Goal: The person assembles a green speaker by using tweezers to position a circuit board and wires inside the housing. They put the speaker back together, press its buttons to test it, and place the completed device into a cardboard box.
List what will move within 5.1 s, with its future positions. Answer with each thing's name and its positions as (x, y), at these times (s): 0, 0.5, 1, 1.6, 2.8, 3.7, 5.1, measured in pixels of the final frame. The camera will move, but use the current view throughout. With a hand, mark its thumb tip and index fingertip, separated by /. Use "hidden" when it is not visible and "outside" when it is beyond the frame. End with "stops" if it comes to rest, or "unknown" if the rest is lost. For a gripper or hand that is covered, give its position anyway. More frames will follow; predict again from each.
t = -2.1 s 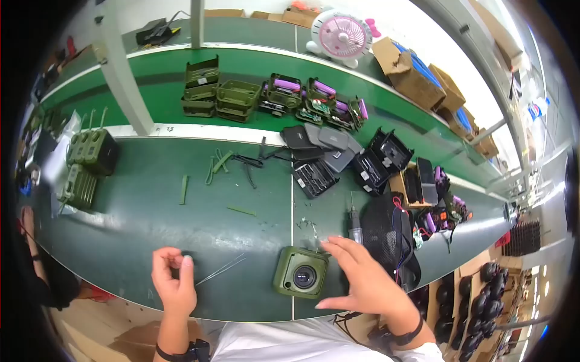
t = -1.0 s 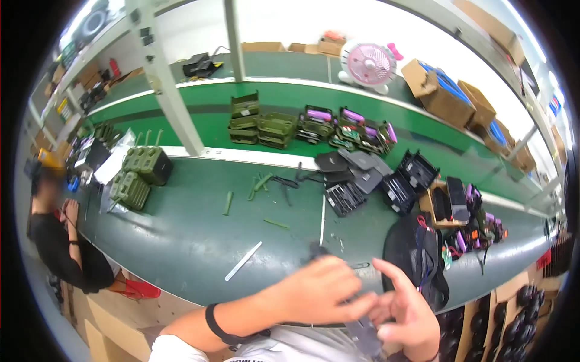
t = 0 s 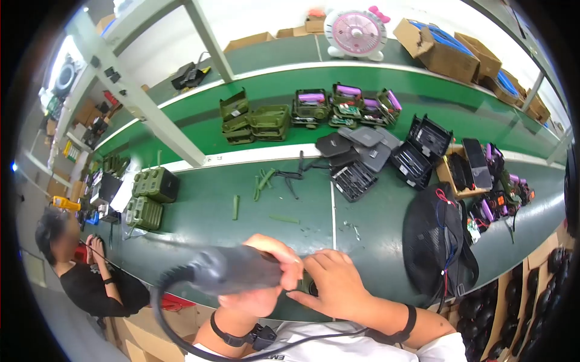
green speaker housing: (308, 283) hidden hidden (310, 282) (318, 288) (329, 288) (328, 279)
gray electric screwdriver: (231, 270) (277, 289) (287, 287) (258, 303) hidden (320, 272) (346, 332)
left hand: (200, 299)/(286, 258) (251, 307)/(312, 276) (266, 309)/(314, 268) (288, 302)/(295, 265) (339, 347)/(330, 328) (280, 297)/(349, 252) (368, 329)/(366, 309)
right hand: (295, 296)/(302, 266) (294, 289)/(291, 264) (302, 289)/(302, 271) (297, 297)/(305, 266) (310, 308)/(310, 278) (327, 310)/(333, 254) (325, 307)/(334, 254)

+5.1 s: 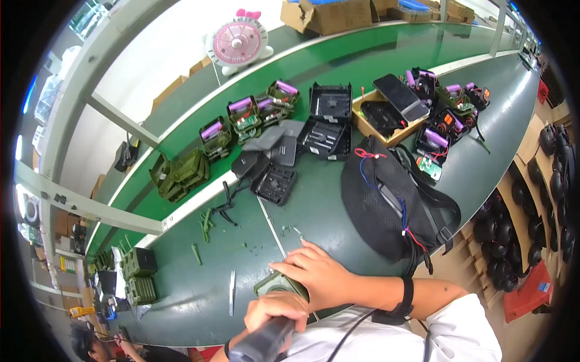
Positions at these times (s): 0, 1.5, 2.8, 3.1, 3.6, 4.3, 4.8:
green speaker housing: (279, 288) (268, 288) (231, 268) (237, 279) (219, 292) (209, 310) (214, 311)
green speaker back cover: hidden hidden (250, 264) (272, 263) (269, 269) (296, 263) (194, 153)
gray electric screwdriver: (266, 341) (358, 241) stops
green loop strap: hidden hidden (240, 207) (254, 215) (241, 224) (212, 262) (222, 265)
green circuit board panel: hidden hidden (238, 251) (249, 256) (229, 264) (226, 289) (230, 295)
left hand: (298, 333)/(294, 313) (271, 295)/(261, 260) (202, 272)/(227, 233) (206, 280)/(233, 243) (187, 298)/(216, 255) (179, 312)/(194, 285) (185, 311)/(199, 287)
right hand: (294, 313)/(274, 264) (276, 304)/(279, 247) (245, 284)/(256, 221) (282, 264)/(276, 219) (269, 287)/(278, 221) (312, 217)/(277, 238) (191, 132)/(198, 142)

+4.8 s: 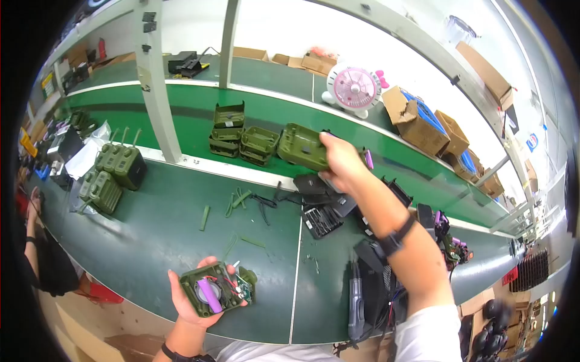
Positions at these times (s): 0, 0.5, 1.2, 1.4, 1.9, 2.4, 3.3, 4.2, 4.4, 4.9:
green speaker housing: (209, 290) (218, 291) (264, 301) (260, 305) (260, 301) (290, 308) (284, 311) (275, 305) stops
green speaker back cover: (304, 148) (262, 130) stops
green loop strap: (228, 247) (242, 243) (297, 265) (297, 264) (252, 205) stops
green circuit board panel: (244, 285) (246, 286) (303, 305) (298, 305) (298, 308) (306, 339) (298, 336) (278, 332) (265, 324) hidden
left hand: (168, 267)/(211, 257) (167, 269)/(214, 258) (231, 268)/(280, 275) (226, 274)/(274, 278) (226, 266)/(272, 273) (282, 276)/(273, 270) (289, 337)/(286, 325) (274, 341)/(268, 319) (270, 336)/(260, 306) (261, 327)/(256, 324)
right hand: (323, 135)/(313, 144) (274, 142)/(284, 142) (298, 278)/(294, 262) (292, 274)/(291, 274) (282, 238)/(262, 247) (297, 292)/(283, 278) (290, 305)/(283, 295) (285, 339)/(264, 306) (275, 341)/(261, 312) (265, 332)/(265, 313)

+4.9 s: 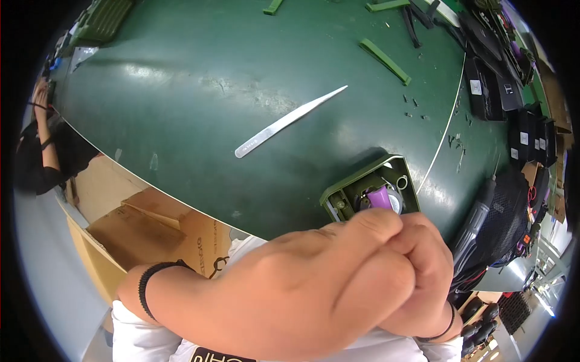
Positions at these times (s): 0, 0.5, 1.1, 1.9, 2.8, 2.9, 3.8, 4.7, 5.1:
green speaker housing: (372, 193) (372, 193) (372, 193) (372, 193) (372, 193) (372, 193) (379, 190) (384, 210) (388, 211)
metal tweezers: (288, 121) (288, 121) (288, 121) (288, 121) (288, 121) (288, 121) (288, 121) (239, 167) (224, 92)
green circuit board panel: hidden hidden (375, 253) (367, 266) (367, 260) (368, 260) (336, 223) (367, 272) (378, 264)
left hand: (350, 272)/(350, 276) (366, 282)/(357, 291) (349, 278)/(356, 263) (348, 259)/(376, 243) (346, 264)/(356, 235) (344, 259)/(364, 234) (59, 113)/(78, 62) (252, 158)/(266, 100) (254, 109)/(236, 52)
right hand: (350, 275)/(372, 241) (346, 292)/(380, 250) (355, 290)/(398, 210) (357, 290)/(405, 259) (357, 273)/(396, 259) (354, 274)/(407, 253) (353, 242)/(442, 175) (389, 271)/(434, 206) (392, 264)/(437, 211)

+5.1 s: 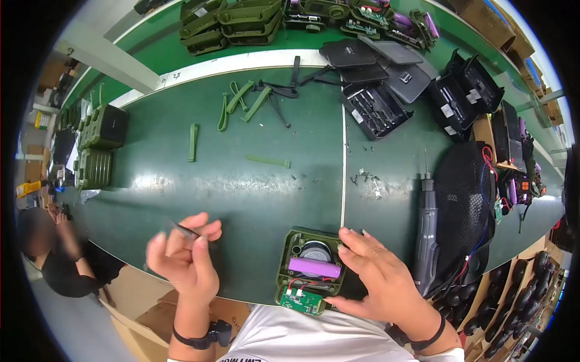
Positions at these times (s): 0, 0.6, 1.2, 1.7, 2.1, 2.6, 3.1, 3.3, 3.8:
green speaker housing: (313, 261) (315, 260) (312, 251) (318, 250) stops
metal tweezers: (184, 230) (189, 297) (229, 292) (238, 300) (242, 308) (245, 308) (239, 316) (237, 320) (228, 311)
green circuit board panel: (302, 300) (303, 294) (297, 282) (303, 284) (307, 285) stops
left hand: (196, 238)/(171, 225) (236, 279)/(221, 264) (265, 290)/(235, 277) (278, 293)/(253, 280) (286, 290)/(265, 282) (289, 288)/(264, 282) (291, 291)/(269, 288) (292, 292)/(268, 289) (294, 295)/(264, 289)
right hand: (332, 297)/(342, 249) (331, 302)/(343, 243) (336, 313)/(341, 309) (338, 300)/(331, 298) (341, 301)/(333, 299) (339, 300)/(332, 297) (339, 298)/(332, 294) (339, 301)/(333, 295) (338, 301)/(330, 299)

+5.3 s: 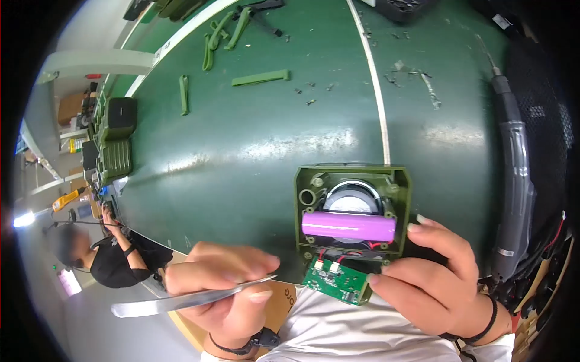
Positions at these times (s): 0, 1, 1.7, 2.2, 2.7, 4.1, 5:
green speaker housing: (352, 212) (354, 210) (353, 209) (357, 206) (358, 208) (388, 203) (383, 211)
metal tweezers: (192, 299) (249, 301) (296, 334) (309, 326) (352, 336) (278, 236) (261, 218)
green circuit board panel: (336, 282) (336, 280) (377, 285) (387, 278) (392, 283) (363, 274) (354, 277)
left hand: (267, 292)/(217, 270) (322, 269)/(274, 269) (370, 296)/(348, 286) (372, 273)/(356, 276) (394, 280)/(390, 279) (383, 188)/(383, 178) (383, 191)/(379, 181)
right hand: (389, 283)/(382, 281) (396, 283)/(387, 285) (387, 274)/(416, 262) (390, 272)/(415, 251) (392, 271)/(414, 257) (397, 270)/(417, 253) (383, 267)/(407, 247)

